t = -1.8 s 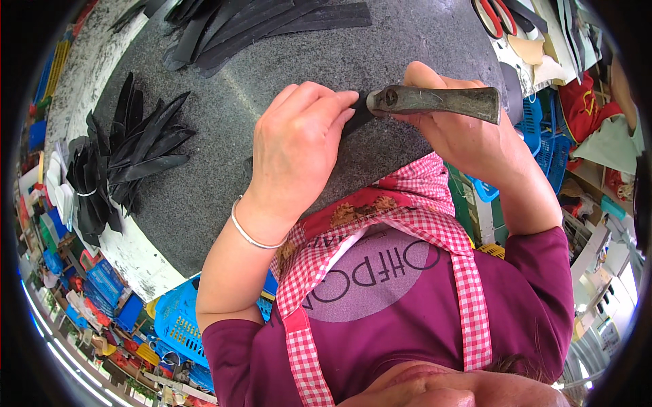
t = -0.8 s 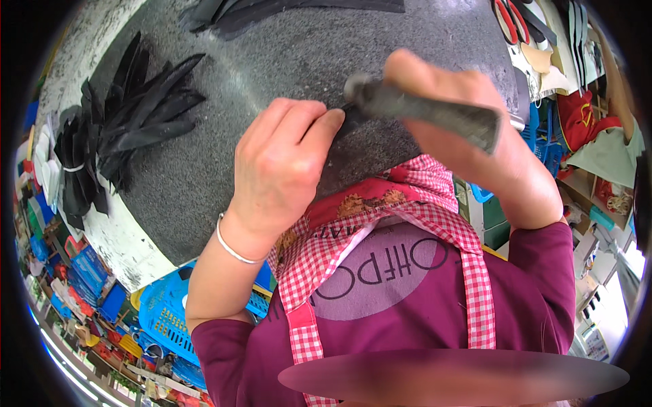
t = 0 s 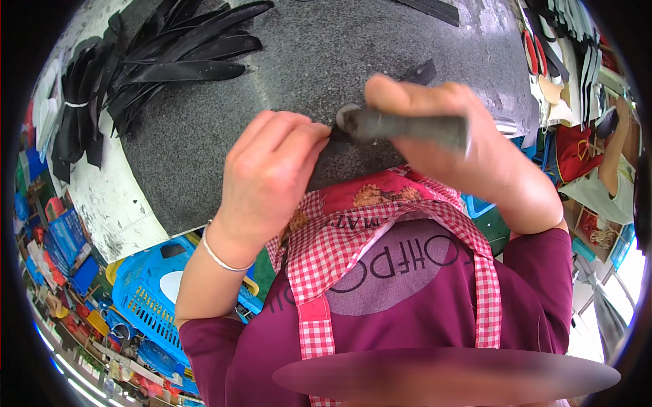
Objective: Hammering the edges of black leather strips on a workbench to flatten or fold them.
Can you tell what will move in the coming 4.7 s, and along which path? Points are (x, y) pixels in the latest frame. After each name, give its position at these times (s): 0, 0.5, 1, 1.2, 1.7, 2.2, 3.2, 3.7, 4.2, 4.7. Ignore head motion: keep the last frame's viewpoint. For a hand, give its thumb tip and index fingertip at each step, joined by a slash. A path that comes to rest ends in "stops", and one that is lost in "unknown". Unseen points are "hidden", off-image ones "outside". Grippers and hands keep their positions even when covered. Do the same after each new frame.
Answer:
metal hammer: (404, 126) (384, 141) (385, 133) (436, 117) (477, 122) (471, 120) (459, 88) (454, 72) (446, 72) (449, 68)
black leather strip: (341, 137) (393, 90) (399, 76) (347, 119) (385, 143) (396, 144) (403, 146) stops
left hand: (317, 146)/(321, 133) (320, 152)/(315, 142) (321, 160)/(302, 148) (306, 123)/(300, 120) (378, 77)/(398, 63) (385, 86)/(395, 74) (382, 97)/(386, 89) (375, 102)/(376, 91) (385, 106)/(385, 96) (388, 110)/(388, 98)
right hand: (377, 128)/(380, 109) (358, 136)/(357, 113) (362, 127)/(367, 111) (402, 128)/(414, 113) (439, 119)/(455, 109) (434, 120)/(455, 106) (430, 90)/(445, 83) (425, 85)/(433, 69) (417, 84)/(434, 72) (422, 83)/(425, 62)

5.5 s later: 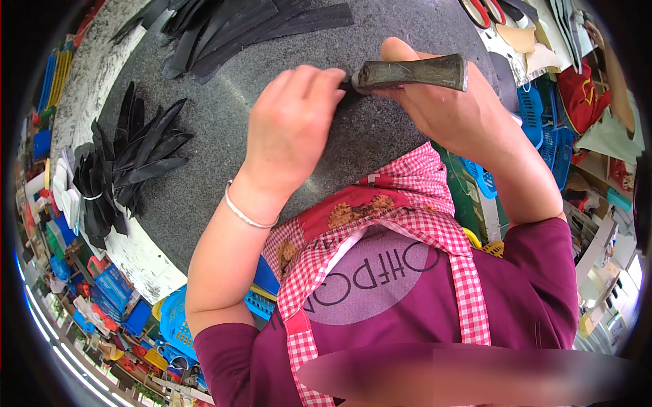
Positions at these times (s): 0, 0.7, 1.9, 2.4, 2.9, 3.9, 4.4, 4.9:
metal hammer: (411, 73) (411, 57) (416, 116) (398, 72) (374, 105) (341, 140) (432, 43) (380, 24)
black leather strip: (344, 90) (347, 107) (332, 134) (332, 132) (313, 155) (310, 172) (180, 141) (164, 154)
left hand: (336, 95)/(337, 87) (326, 124)/(334, 109) (314, 144)/(317, 137) (309, 142)/(314, 130) (290, 170)/(296, 156) (302, 189)/(294, 173) (174, 172)/(170, 155) (298, 56)/(292, 36)
right hand: (387, 87)/(391, 74) (372, 79)/(373, 60) (385, 112)/(379, 99) (368, 101)/(376, 80) (356, 121)/(351, 112) (335, 151)/(327, 137) (387, 69)/(397, 53) (348, 42)/(359, 25)

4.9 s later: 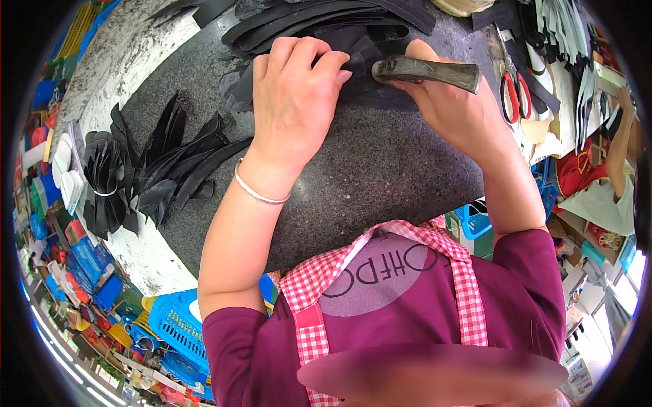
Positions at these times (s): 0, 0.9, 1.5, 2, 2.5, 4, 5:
metal hammer: (426, 71) (423, 127) (428, 124) (432, 113) (414, 110) (326, 165) (446, 127)
black leather strip: (357, 61) (357, 134) (360, 133) (365, 131) (351, 138) (302, 185) (348, 163)
left hand: (343, 77)/(343, 57) (347, 131)/(349, 112) (349, 129)/(356, 114) (348, 140)/(357, 122) (331, 151)/(341, 135) (295, 195)/(281, 187) (350, 107)/(365, 98)
right hand: (393, 79)/(407, 66) (399, 132)/(409, 122) (398, 130)/(410, 116) (401, 119)/(407, 107) (396, 112)/(397, 107) (312, 173)/(299, 157) (412, 142)/(421, 133)

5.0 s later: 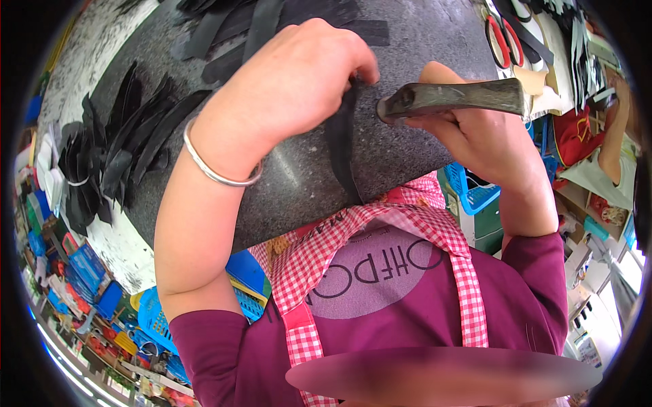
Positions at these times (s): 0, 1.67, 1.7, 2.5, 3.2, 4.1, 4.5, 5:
metal hammer: (450, 98) (413, 103) (413, 99) (408, 97) (447, 60) (405, 100) (393, 103) (407, 67)
black leather strip: (341, 142) (357, 166) (357, 165) (359, 165) (365, 87) (349, 112) (337, 128) (348, 106)
left hand: (341, 81)/(358, 70) (345, 125)/(344, 113) (345, 125)/(344, 114) (349, 134)/(346, 120) (343, 87)/(342, 85) (329, 123)/(339, 105) (320, 141)/(320, 131) (316, 130)/(316, 119)
right hand: (413, 115)/(423, 104) (394, 105)/(398, 92) (392, 108)/(397, 94) (382, 109)/(389, 93) (410, 81)/(409, 62) (385, 95)/(383, 83) (370, 103)/(361, 90) (374, 78)/(377, 71)

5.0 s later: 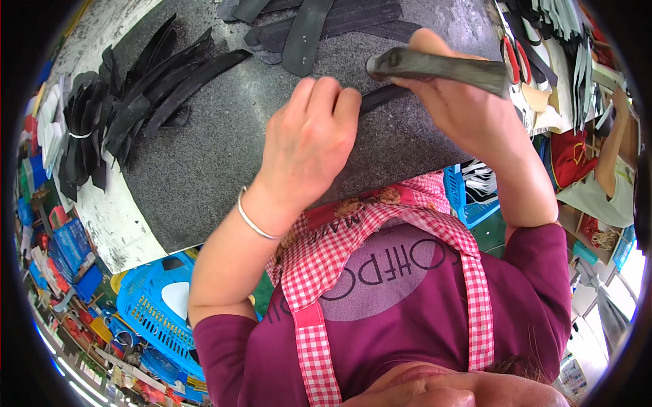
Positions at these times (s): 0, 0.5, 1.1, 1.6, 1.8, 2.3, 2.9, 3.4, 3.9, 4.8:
metal hammer: (438, 67) (411, 91) (387, 132) (434, 94) (461, 37) (402, 1) (418, 2) (456, 81) (458, 109) (440, 104)
black leather strip: (371, 100) (350, 117) (336, 135) (358, 109) (202, 73) (190, 78) stops
black leather strip: (308, 28) (308, 28) (308, 28) (308, 28) (308, 28) outside (343, 106) (386, 106) (392, 105) (377, 117)
left hand: (339, 116)/(341, 105) (325, 136)/(333, 119) (320, 156)/(324, 137) (332, 130)/(338, 118) (164, 121)/(166, 108) (305, 17)/(300, 3) (313, 122)/(323, 106) (371, 123)/(370, 89) (377, 103)/(385, 86) (358, 120)/(365, 109)
right hand: (405, 73)/(410, 66) (392, 93)/(388, 89) (362, 127)/(355, 106) (403, 101)/(413, 89) (416, 49)/(423, 37) (376, 15)/(387, 6) (391, 19)/(398, 7) (423, 89)/(435, 75) (432, 112)/(446, 101) (425, 104)/(429, 95)

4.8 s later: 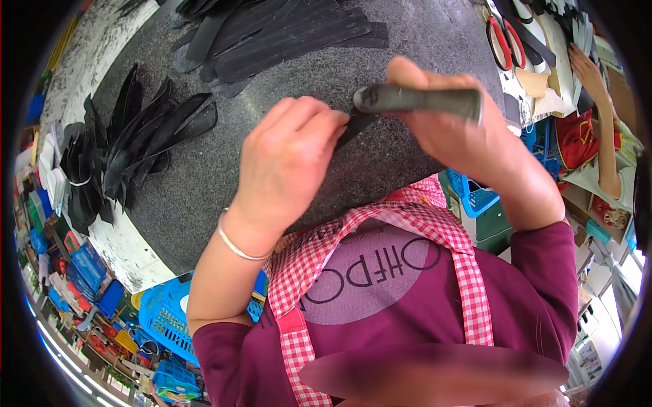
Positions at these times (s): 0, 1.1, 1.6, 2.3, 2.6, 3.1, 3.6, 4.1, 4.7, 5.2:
metal hammer: (418, 101) (364, 130) (339, 151) (396, 107) (438, 103) (426, 88) (416, 85) (405, 67) (391, 77) (389, 68)
black leather strip: (351, 127) (310, 171) (313, 174) (313, 128) (349, 146) (347, 151) (352, 154) (353, 151) (355, 154) (349, 159)
left hand: (335, 130)/(340, 119) (295, 181)/(293, 171) (303, 185)/(289, 179) (268, 117)/(268, 110) (339, 81)/(354, 68) (330, 110)/(338, 94) (332, 108)/(339, 92) (335, 112)/(331, 101) (333, 119)/(329, 110) (337, 125)/(334, 116)
right hand: (403, 103)/(404, 94) (340, 138)/(337, 123) (326, 156)/(313, 140) (369, 133)/(374, 116) (398, 119)/(406, 104) (392, 108)/(399, 94) (389, 95)/(398, 82) (376, 82)/(387, 68) (369, 91)/(377, 74) (365, 86)/(365, 65)

